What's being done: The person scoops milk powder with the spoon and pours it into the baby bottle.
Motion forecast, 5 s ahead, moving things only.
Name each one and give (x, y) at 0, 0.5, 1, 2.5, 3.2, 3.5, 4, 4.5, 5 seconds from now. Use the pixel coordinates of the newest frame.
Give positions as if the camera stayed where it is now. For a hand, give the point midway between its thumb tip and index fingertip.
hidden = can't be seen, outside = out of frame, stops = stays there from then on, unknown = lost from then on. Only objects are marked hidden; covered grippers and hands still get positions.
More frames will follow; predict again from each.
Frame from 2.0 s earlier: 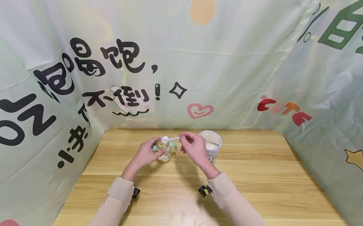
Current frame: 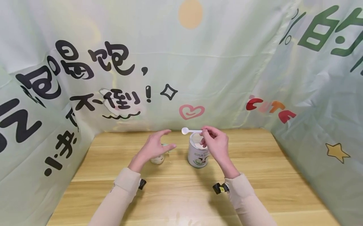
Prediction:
small white plastic measuring spoon: (192, 131) (199, 131) (205, 132) (209, 140) (208, 139) (208, 141) stops
left hand: (176, 138) (185, 139) (191, 141) (198, 143) stops
right hand: (206, 130) (213, 130) (219, 131) (218, 137) (214, 136) (213, 138) (211, 141) stops

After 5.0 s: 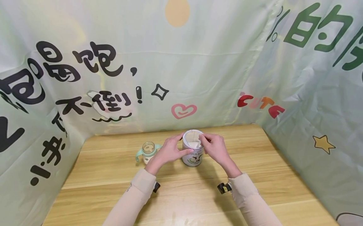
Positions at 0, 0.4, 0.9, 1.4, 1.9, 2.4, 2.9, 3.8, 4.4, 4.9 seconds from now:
right hand: (203, 140) (202, 139) (203, 140) (205, 134) (206, 133) (207, 133) (208, 134) (207, 133) (202, 139) (201, 140)

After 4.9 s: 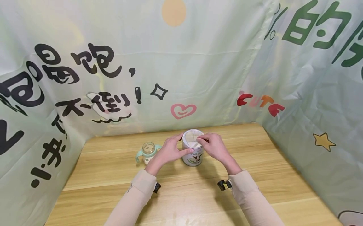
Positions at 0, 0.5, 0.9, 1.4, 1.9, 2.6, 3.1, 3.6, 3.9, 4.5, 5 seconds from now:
small white plastic measuring spoon: (196, 142) (196, 142) (197, 141) (198, 138) (198, 137) (199, 132) (194, 128) (184, 129) (179, 130) (169, 133) (161, 136)
left hand: (193, 141) (193, 141) (193, 141) (193, 141) (193, 142) (191, 142) (184, 139) (172, 137) (165, 138) (156, 141) (152, 144)
right hand: (200, 140) (200, 141) (202, 139) (205, 134) (206, 132) (209, 128) (206, 125) (195, 126) (190, 126) (179, 130) (169, 133)

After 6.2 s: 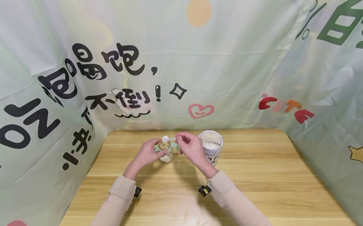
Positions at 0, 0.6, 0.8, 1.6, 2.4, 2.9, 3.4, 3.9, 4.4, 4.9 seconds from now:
right hand: (178, 138) (180, 140) (180, 140) (180, 142) (180, 144) (181, 144) (180, 145) (180, 146) (180, 146) (180, 143)

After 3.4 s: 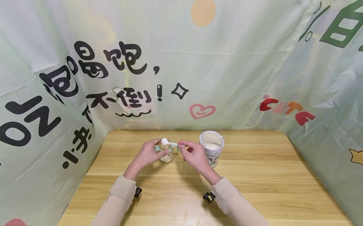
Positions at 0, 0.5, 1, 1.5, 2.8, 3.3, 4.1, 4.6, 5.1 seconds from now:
small white plastic measuring spoon: (172, 144) (172, 142) (172, 143) (172, 141) (189, 131) (199, 130) (212, 132) (218, 133) (218, 135)
left hand: (168, 146) (168, 145) (168, 145) (168, 146) (179, 136) (187, 135) (200, 137) (204, 138) (206, 140)
right hand: (181, 146) (181, 146) (181, 146) (181, 143) (201, 132) (211, 131) (225, 132) (231, 133) (230, 134)

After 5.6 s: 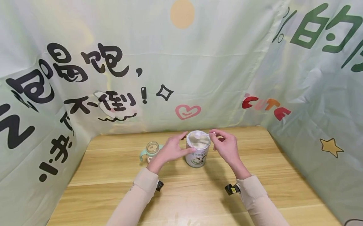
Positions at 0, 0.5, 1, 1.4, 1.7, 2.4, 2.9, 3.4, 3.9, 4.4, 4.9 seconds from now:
small white plastic measuring spoon: (204, 135) (206, 138) (205, 139) (204, 140) (203, 140) (202, 142) (202, 143) (202, 143) (203, 140) (203, 138) (204, 136)
right hand: (213, 134) (211, 137) (211, 136) (210, 137) (209, 138) (207, 140) (207, 140) (208, 139) (212, 134) (213, 132) (217, 132)

